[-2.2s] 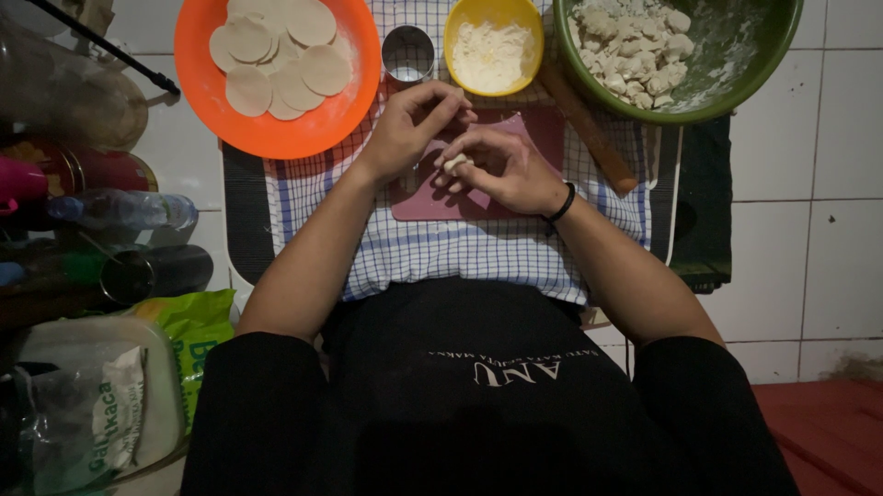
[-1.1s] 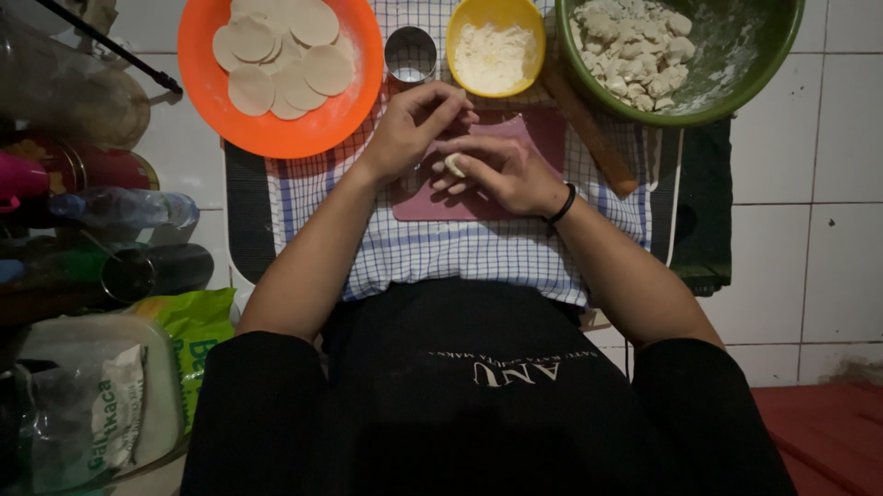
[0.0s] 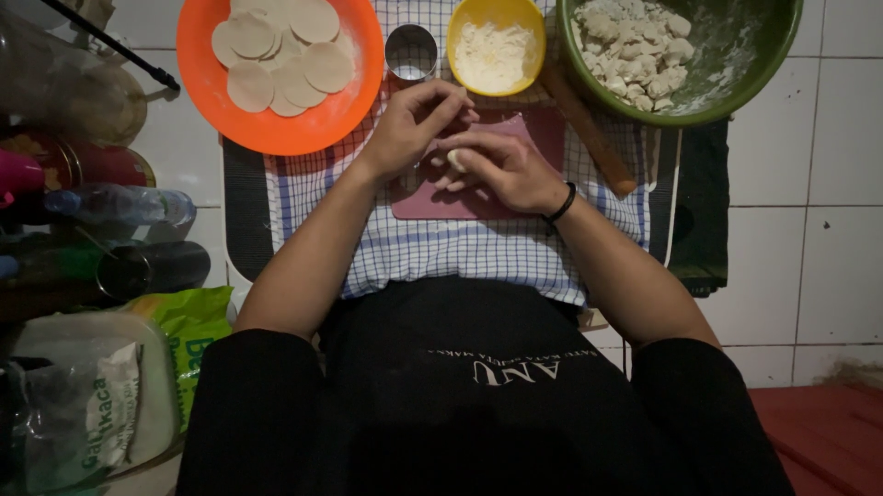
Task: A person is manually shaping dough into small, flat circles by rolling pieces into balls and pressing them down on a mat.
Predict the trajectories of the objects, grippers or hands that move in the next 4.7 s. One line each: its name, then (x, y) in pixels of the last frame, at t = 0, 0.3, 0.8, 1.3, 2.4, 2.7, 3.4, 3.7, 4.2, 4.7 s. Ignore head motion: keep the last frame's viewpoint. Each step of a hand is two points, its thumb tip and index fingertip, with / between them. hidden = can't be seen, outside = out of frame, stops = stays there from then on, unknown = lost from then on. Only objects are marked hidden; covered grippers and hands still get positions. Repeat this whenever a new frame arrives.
small piece of white dough: (455, 160) (454, 174) (453, 159) (456, 159) (457, 158) (455, 160) (472, 136) stops
left hand: (458, 104)/(470, 105) (458, 104)/(469, 103) (459, 103)/(470, 104) (458, 106)/(469, 105) (459, 104)/(471, 101) (461, 106)/(472, 106) (472, 120)/(470, 127) (468, 120)/(467, 126) (470, 123)/(466, 128) (471, 127)/(468, 129)
right hand: (461, 159)/(439, 145) (451, 185)/(439, 175) (456, 162)/(433, 146) (464, 154)/(439, 143) (461, 154)/(441, 138) (459, 160)/(446, 151) (477, 137)/(479, 98) stops

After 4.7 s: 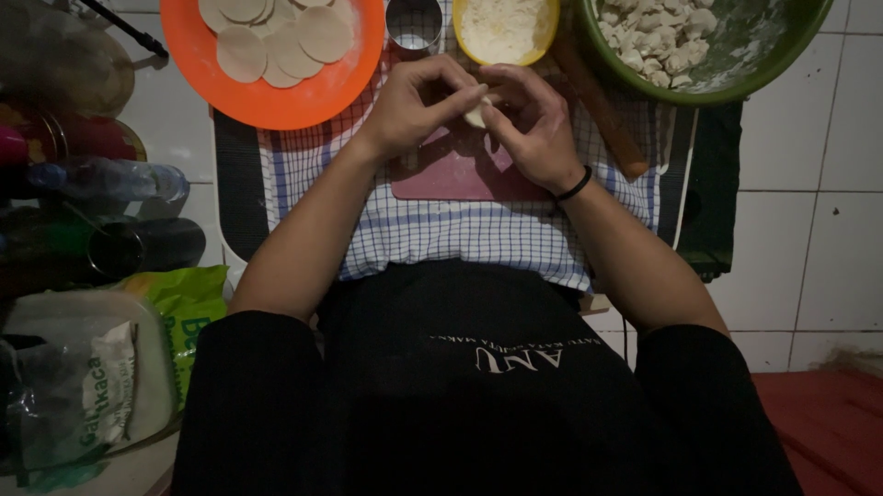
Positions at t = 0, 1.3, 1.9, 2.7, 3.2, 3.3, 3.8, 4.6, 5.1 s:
left hand: (477, 99)/(473, 102) (474, 91)/(479, 94) (475, 88)/(479, 92) (473, 87)/(478, 94) (473, 89)/(478, 96) (473, 88)/(477, 96) (469, 80)/(478, 87) (462, 74)/(470, 89) (462, 76)/(471, 90)
right hand: (481, 112)/(482, 70) (481, 111)/(481, 71) (477, 117)/(479, 68) (481, 120)/(477, 65) (482, 127)/(478, 66) (485, 124)/(479, 68) (479, 118)/(476, 70) (481, 118)/(486, 116) (487, 116)/(492, 119)

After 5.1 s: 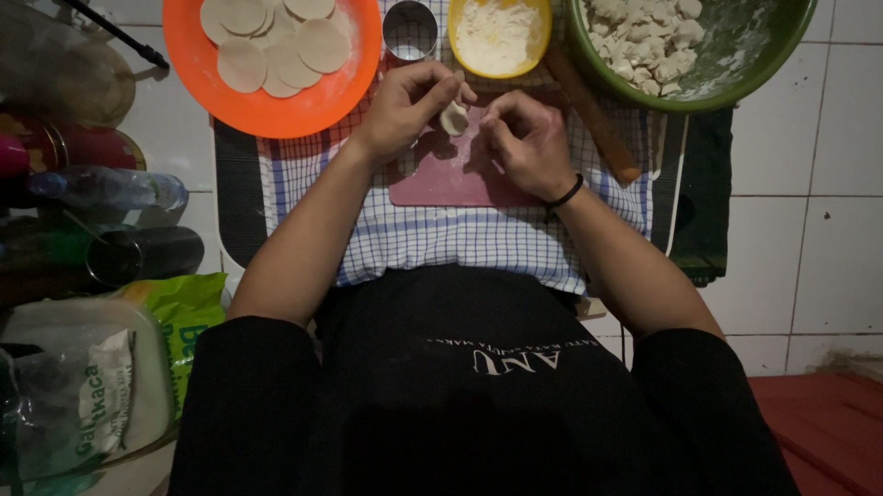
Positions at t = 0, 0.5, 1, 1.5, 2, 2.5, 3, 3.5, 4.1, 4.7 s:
small piece of white dough: (454, 118) (452, 119) (454, 119) (454, 120) (452, 119) (452, 119) (458, 120) (477, 108) (472, 93) (477, 110)
left hand: (457, 85)/(466, 99) (455, 86)/(465, 98) (458, 87)/(466, 100) (458, 88)/(463, 101) (456, 87)/(466, 99) (455, 87)/(464, 97) (459, 100)/(463, 101) (467, 140)/(481, 85) (475, 114)/(476, 72) (475, 113)/(485, 95)
right hand: (482, 123)/(487, 127) (493, 109)/(498, 131) (483, 115)/(478, 116) (470, 128)/(495, 133) (476, 125)/(474, 123) (459, 146)/(475, 93) (457, 135)/(463, 90) (481, 111)/(485, 112) (465, 119)/(468, 96) (467, 123)/(465, 78)

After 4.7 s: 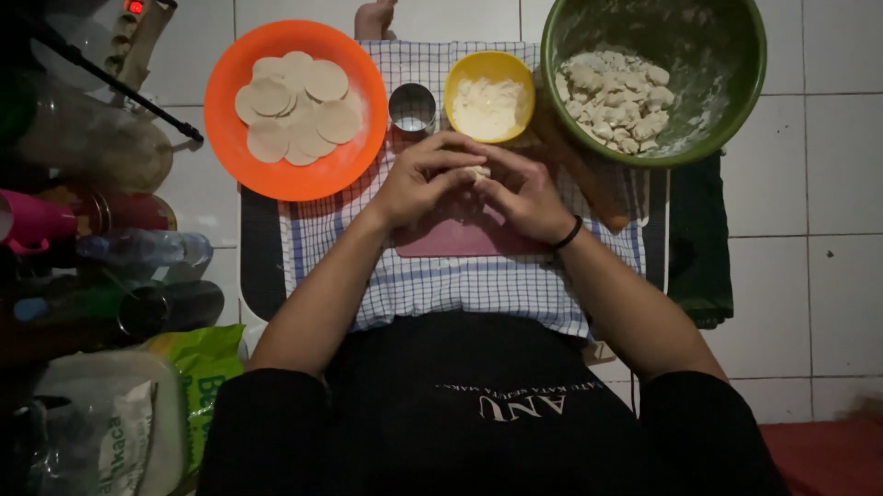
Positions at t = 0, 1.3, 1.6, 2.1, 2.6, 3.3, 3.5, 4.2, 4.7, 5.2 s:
small piece of white dough: (477, 175) (464, 202) (471, 193) (466, 197) (458, 185) (470, 198) (469, 194) (462, 202) (464, 200) (475, 202)
left hand: (476, 178)/(483, 163) (455, 139)/(468, 149) (459, 139)/(475, 150) (460, 140)/(475, 152) stops
right hand: (469, 187)/(465, 149) (460, 205)/(459, 199) (457, 219)/(461, 183) (461, 199)/(455, 195) (465, 204)/(453, 163) (466, 198)/(455, 196) (468, 190)/(455, 191) (456, 201)/(443, 200) (469, 218)/(454, 190) (466, 211)/(460, 213)

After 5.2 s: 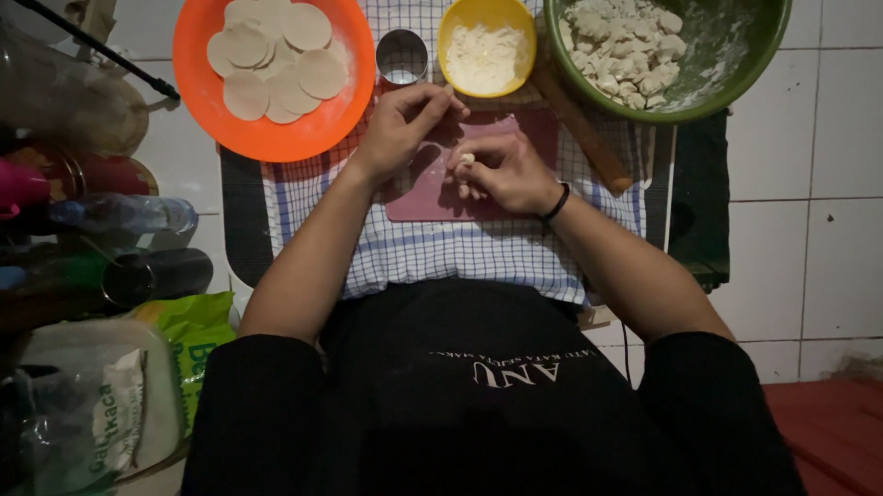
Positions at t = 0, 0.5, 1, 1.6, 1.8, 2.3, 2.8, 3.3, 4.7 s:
small piece of white dough: (466, 161) (455, 155) (453, 144) (458, 154) (464, 159) (450, 147) (455, 157) (467, 147) (451, 158)
right hand: (456, 172)/(450, 173) (451, 176)/(435, 150) (454, 161)/(434, 129) (456, 169)/(437, 138) (454, 166)/(446, 167) (462, 161)/(439, 125) (459, 176)/(440, 130) (461, 152)/(446, 151) (453, 160)/(430, 157)

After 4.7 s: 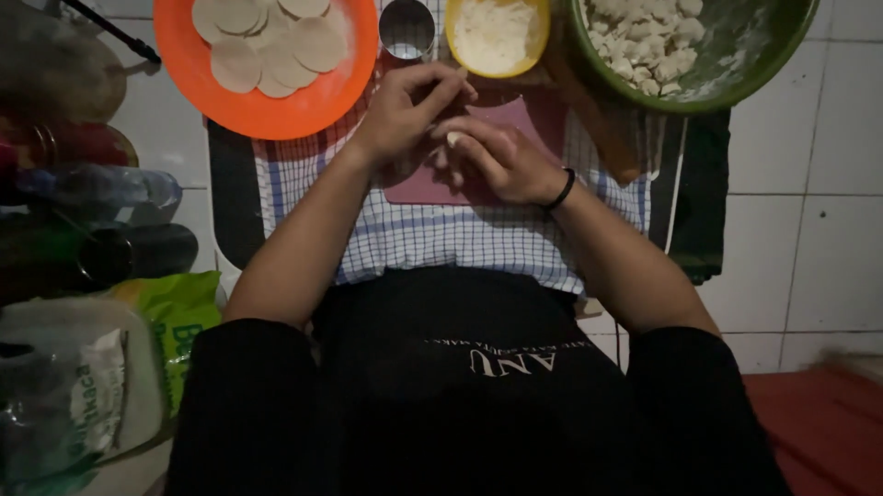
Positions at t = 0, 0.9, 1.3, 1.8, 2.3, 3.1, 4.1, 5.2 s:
right hand: (456, 142)/(432, 138) (460, 146)/(436, 113) (461, 147)/(445, 148) (465, 133)/(436, 125) (458, 169)/(441, 146) (457, 161)/(440, 142) (458, 149)/(435, 110) (459, 144)/(440, 144)

